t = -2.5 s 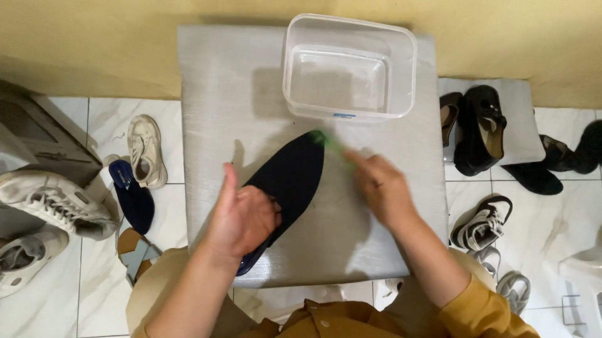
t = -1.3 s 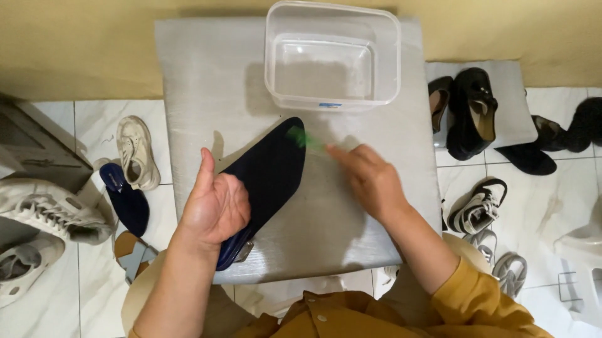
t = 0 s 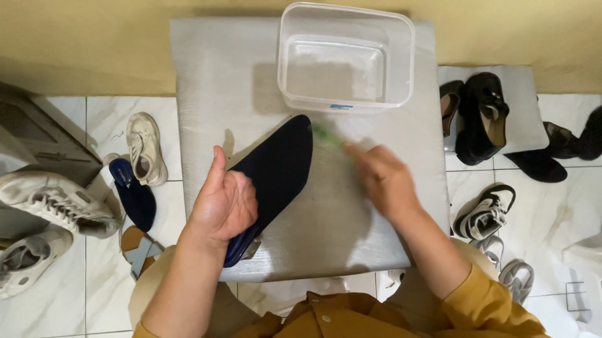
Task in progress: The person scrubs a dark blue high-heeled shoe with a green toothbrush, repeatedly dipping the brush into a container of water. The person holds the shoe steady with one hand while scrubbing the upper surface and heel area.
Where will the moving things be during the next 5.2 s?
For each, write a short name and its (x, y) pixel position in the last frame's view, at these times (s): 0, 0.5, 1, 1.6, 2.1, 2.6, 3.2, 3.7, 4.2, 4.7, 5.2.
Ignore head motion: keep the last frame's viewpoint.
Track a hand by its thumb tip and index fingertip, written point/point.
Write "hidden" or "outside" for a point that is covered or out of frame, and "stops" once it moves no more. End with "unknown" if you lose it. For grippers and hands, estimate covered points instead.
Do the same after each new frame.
dark blue high-heeled shoe: (271, 177) (268, 174) (270, 176) (266, 175) (269, 174) (263, 171) (262, 171) (264, 171) (271, 174) (275, 177) (287, 182)
green toothbrush: (343, 146) (306, 192) (294, 243) (313, 192) (335, 157) (328, 161) (294, 234) (288, 235) (286, 254) (301, 229) (313, 214)
left hand: (215, 149)/(234, 196) (214, 150)/(233, 195) (213, 149)/(231, 194) (214, 148)/(232, 193) (215, 147)/(230, 191) (208, 146)/(223, 187) (206, 142)/(222, 184) (208, 144)/(223, 183) (212, 149)/(230, 194) (227, 151)/(271, 182) (255, 142)/(317, 166)
right hand: (364, 167)/(347, 151) (328, 211)/(311, 193) (315, 245)/(296, 238) (329, 209)/(318, 193) (351, 177)/(344, 158) (344, 185)/(335, 167) (318, 240)/(296, 231) (317, 240)/(294, 231) (313, 255)/(290, 250) (323, 236)/(304, 224) (337, 220)/(318, 208)

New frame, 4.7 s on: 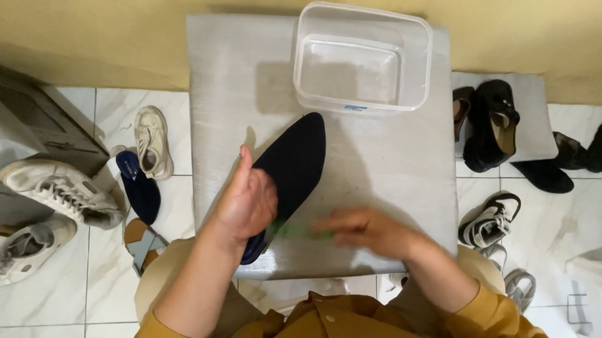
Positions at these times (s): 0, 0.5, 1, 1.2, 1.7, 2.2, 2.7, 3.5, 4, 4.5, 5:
dark blue high-heeled shoe: (287, 177) (300, 182) (300, 182) (301, 191) (303, 186) (301, 174) (290, 187) (292, 183) (296, 184) stops
green toothbrush: (309, 230) (323, 216) (345, 170) (332, 188) (331, 179) (339, 198) (349, 216) (308, 244) (315, 232) (295, 260) (296, 251)
left hand: (242, 148)/(283, 182) (271, 140)/(330, 168) (271, 149)/(322, 166) (272, 148)/(323, 168) (271, 145)/(317, 166) (308, 212)/(306, 197) (331, 239)/(313, 234) (325, 227)/(309, 226) (330, 230)/(313, 233) (333, 228)/(318, 238) (335, 241)/(318, 214)
right hand: (331, 238)/(313, 225) (347, 223)/(328, 209) (357, 188)/(353, 186) (354, 203)/(335, 186) (351, 202)/(336, 181) (366, 212)/(344, 195) (378, 227)/(353, 209) (334, 258)/(313, 244) (336, 242)/(313, 225) (325, 267)/(295, 254) (322, 266)/(297, 246)

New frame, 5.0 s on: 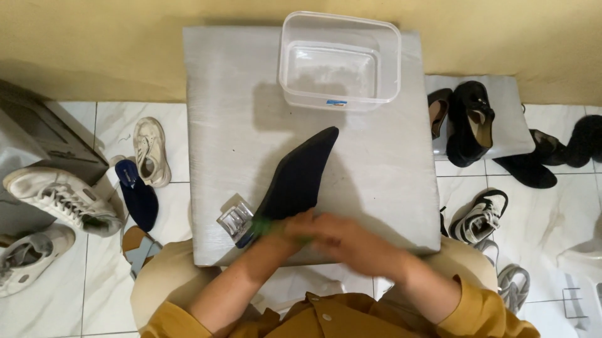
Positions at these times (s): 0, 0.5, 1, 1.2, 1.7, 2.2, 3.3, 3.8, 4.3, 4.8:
dark blue high-heeled shoe: (293, 183) (292, 190) (287, 176) (287, 176) (283, 176) (283, 176) (294, 180) (293, 173) (290, 170) (289, 168)
green toothbrush: (290, 233) (312, 197) (340, 163) (302, 216) (301, 231) (301, 223) (346, 152) (351, 151) (347, 155) (342, 158)
left hand: (329, 233)/(312, 209) (332, 220)/(314, 227) (326, 209)/(304, 220) (317, 218)/(299, 221) (318, 213)/(298, 223) (316, 213)/(305, 222) (313, 213)/(310, 189) (266, 184)/(267, 186) (242, 178)/(288, 181) (240, 177)/(290, 175)
right hand: (314, 245)/(290, 228) (326, 214)/(314, 196) (353, 187)/(344, 159) (324, 227)/(303, 212) (322, 236)/(299, 225) (325, 231)/(303, 222) (353, 174)/(347, 165) (357, 177)/(350, 165) (352, 180)/(344, 157) (352, 180)/(344, 160)

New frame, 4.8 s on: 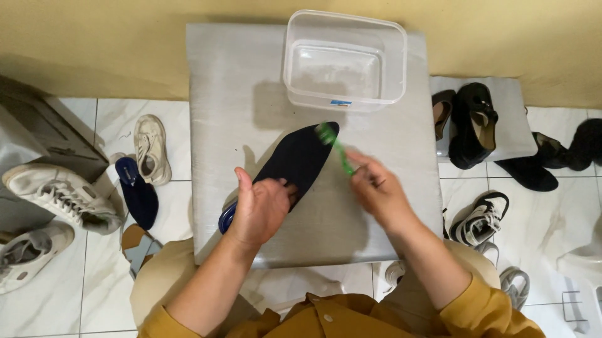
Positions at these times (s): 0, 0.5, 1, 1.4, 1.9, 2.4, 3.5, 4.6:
green toothbrush: (343, 159) (334, 166) (326, 175) (353, 152) (354, 154) (353, 150) (342, 155) (301, 223)
left hand: (239, 177)/(290, 175) (236, 174)/(282, 180) (233, 174)/(284, 171) (230, 167)/(280, 169) (222, 155)/(273, 170) (222, 158)/(286, 155) (232, 162)/(289, 163) (230, 158)/(288, 163)
right hand: (353, 181)/(345, 160) (345, 186)/(333, 171) (338, 198)/(326, 178) (362, 173)/(355, 150) (358, 176)/(353, 154) (358, 170)/(353, 149) (349, 173)/(345, 154) (323, 220)/(306, 205)

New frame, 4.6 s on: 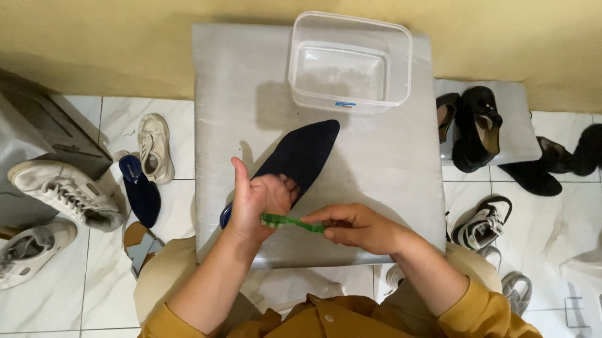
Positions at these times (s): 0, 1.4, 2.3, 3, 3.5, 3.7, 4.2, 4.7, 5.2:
dark blue high-heeled shoe: (291, 165) (280, 163) stops
green toothbrush: (303, 224) (300, 202) (316, 166) (303, 210) (294, 238) (339, 156) (336, 160) (335, 156) (331, 161)
left hand: (232, 159)/(290, 164) (225, 142)/(274, 146) (228, 137)/(273, 156) (222, 139)/(269, 153) (230, 144)/(281, 144) (231, 141)/(279, 140) (234, 139)/(278, 140) (233, 138)/(270, 149) (234, 141)/(270, 148)
right hand: (326, 222)/(308, 206) (322, 213)/(313, 196) (325, 187)/(318, 165) (326, 215)/(310, 206) (310, 245)/(298, 243) (338, 189)/(337, 161) (340, 189)/(339, 162) (339, 184)/(338, 158) (336, 183)/(334, 161)

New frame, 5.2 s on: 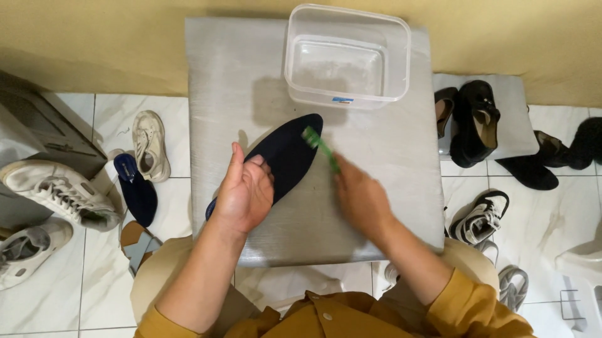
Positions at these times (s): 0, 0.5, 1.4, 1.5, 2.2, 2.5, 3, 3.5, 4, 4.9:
dark blue high-heeled shoe: (278, 159) (279, 159) (279, 158) (280, 158) (280, 163) (282, 161) (283, 164) (277, 164) (278, 158) (289, 168)
green toothbrush: (331, 159) (330, 160) (339, 152) (328, 166) (320, 188) (317, 191) (318, 234) (353, 152) (318, 188) (337, 162)
left hand: (233, 138)/(270, 146) (234, 144)/(269, 148) (236, 132)/(272, 137) (237, 137)/(267, 144) (221, 140)/(262, 158) (221, 140)/(263, 158) (230, 140)/(276, 148) (296, 184)/(280, 195) (282, 177)/(280, 189) (264, 167)/(290, 173)
right hand: (336, 181)/(334, 158) (334, 177)/(332, 165) (342, 175)/(339, 161) (336, 182)/(330, 172) (338, 195)/(328, 189) (335, 202)/(325, 196) (335, 218)/(324, 220) (364, 166)/(355, 156) (334, 200)/(324, 187) (346, 186)/(327, 159)

